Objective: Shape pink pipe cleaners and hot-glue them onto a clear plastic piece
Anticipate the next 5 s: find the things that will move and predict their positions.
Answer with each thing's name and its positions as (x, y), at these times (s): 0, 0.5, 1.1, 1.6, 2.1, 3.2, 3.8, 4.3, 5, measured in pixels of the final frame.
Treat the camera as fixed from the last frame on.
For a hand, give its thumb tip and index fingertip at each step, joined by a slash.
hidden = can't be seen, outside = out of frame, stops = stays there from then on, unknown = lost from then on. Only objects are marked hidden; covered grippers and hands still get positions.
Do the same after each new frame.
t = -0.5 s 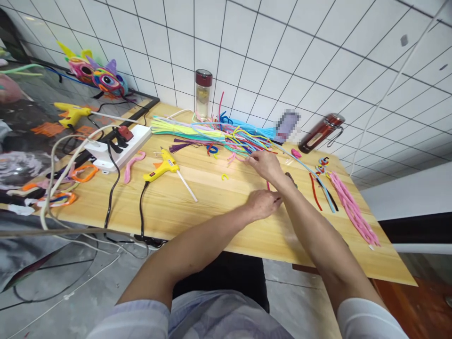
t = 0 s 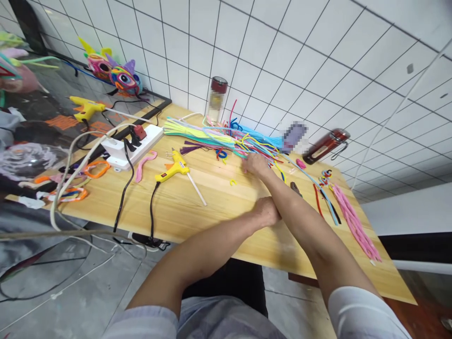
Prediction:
left hand: (286, 209)/(283, 207) (287, 211)/(285, 212) (286, 211)/(284, 212) (286, 210)/(281, 213) (293, 211)/(291, 214) (278, 190)/(277, 193) (236, 183)/(230, 177) (246, 171)/(244, 165) (254, 175)/(252, 175)
right hand: (244, 164)/(249, 164) (257, 163)/(257, 163) (262, 161)/(259, 159) (248, 151)/(250, 148) (274, 139)/(276, 134) (316, 196)/(316, 195) (297, 203)/(299, 195) (302, 202)/(304, 196) (320, 203)/(320, 201)

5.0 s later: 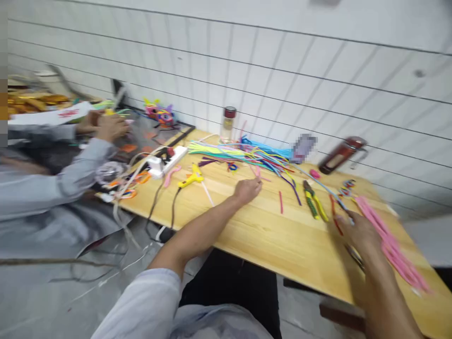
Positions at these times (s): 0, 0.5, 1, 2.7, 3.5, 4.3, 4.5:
left hand: (260, 184)/(260, 184) (261, 184)/(260, 184) (261, 186)/(259, 185) (277, 201)/(275, 192) (274, 200)/(271, 191) (275, 199)/(274, 193) (272, 201)/(274, 195)

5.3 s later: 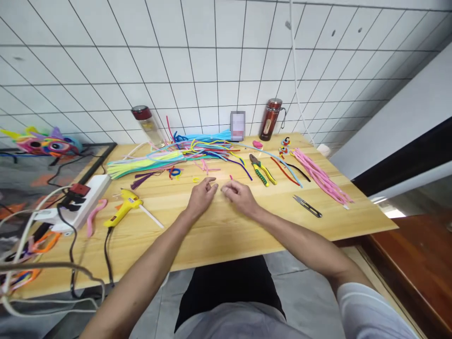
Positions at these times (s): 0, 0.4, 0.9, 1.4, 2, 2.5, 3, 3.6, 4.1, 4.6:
left hand: (216, 185)/(216, 180) (223, 180)/(221, 181) (200, 168)/(204, 186) (219, 178)/(220, 186) (228, 191)/(226, 194) (227, 191)/(225, 194) stops
right hand: (224, 189)/(224, 192) (222, 176)/(222, 183) (225, 183)/(221, 175) (233, 176)/(231, 177) (215, 168)/(215, 169) (215, 166)/(215, 167) (199, 156)/(199, 156) (206, 152)/(207, 154) (231, 142)/(229, 143) (222, 146)/(221, 146)

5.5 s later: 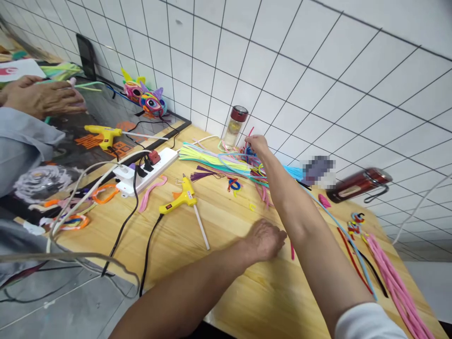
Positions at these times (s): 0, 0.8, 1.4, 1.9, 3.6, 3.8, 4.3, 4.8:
long hot-pink pipe cleaner: (249, 137) (284, 141) (234, 147) (234, 147) (234, 147) (234, 147) hidden hidden
dark red thermos with steel lid: (357, 186) (357, 186) (357, 186) (357, 186) hidden (364, 188) (362, 289) (330, 307)
left hand: (283, 242)/(279, 241) (283, 243)/(280, 242) (281, 241)/(278, 241) (281, 240)/(279, 241) (279, 239)/(275, 245) (281, 239)/(276, 245) (342, 314)/(329, 240) outside/(350, 278)
right hand: (245, 138)/(248, 141) (289, 137)/(287, 139) (299, 206)/(296, 204) (321, 229)/(312, 225) unknown

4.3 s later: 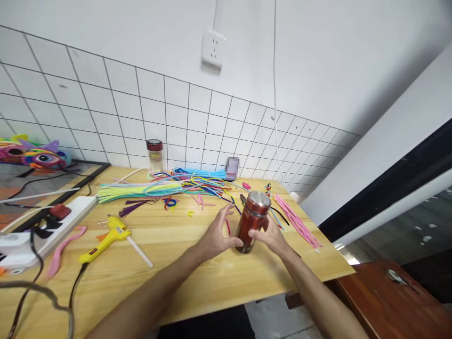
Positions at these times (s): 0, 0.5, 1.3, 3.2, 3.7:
dark red thermos with steel lid: (252, 222) (240, 244) (242, 240) (242, 236) (241, 229)
left hand: (242, 241)/(232, 205) (255, 262)/(244, 220) (249, 264)/(246, 238) (255, 259)/(245, 227) (251, 248)/(239, 222)
right hand: (248, 229)/(249, 214) (249, 267)/(246, 225) (238, 230)/(245, 225) (241, 235)/(238, 210) (242, 224)/(246, 202)

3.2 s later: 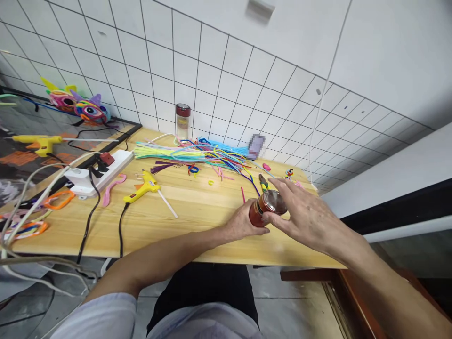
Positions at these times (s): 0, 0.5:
left hand: (270, 233)/(264, 203) (268, 223)/(259, 198)
right hand: (264, 208)/(264, 185) (267, 198)/(273, 179)

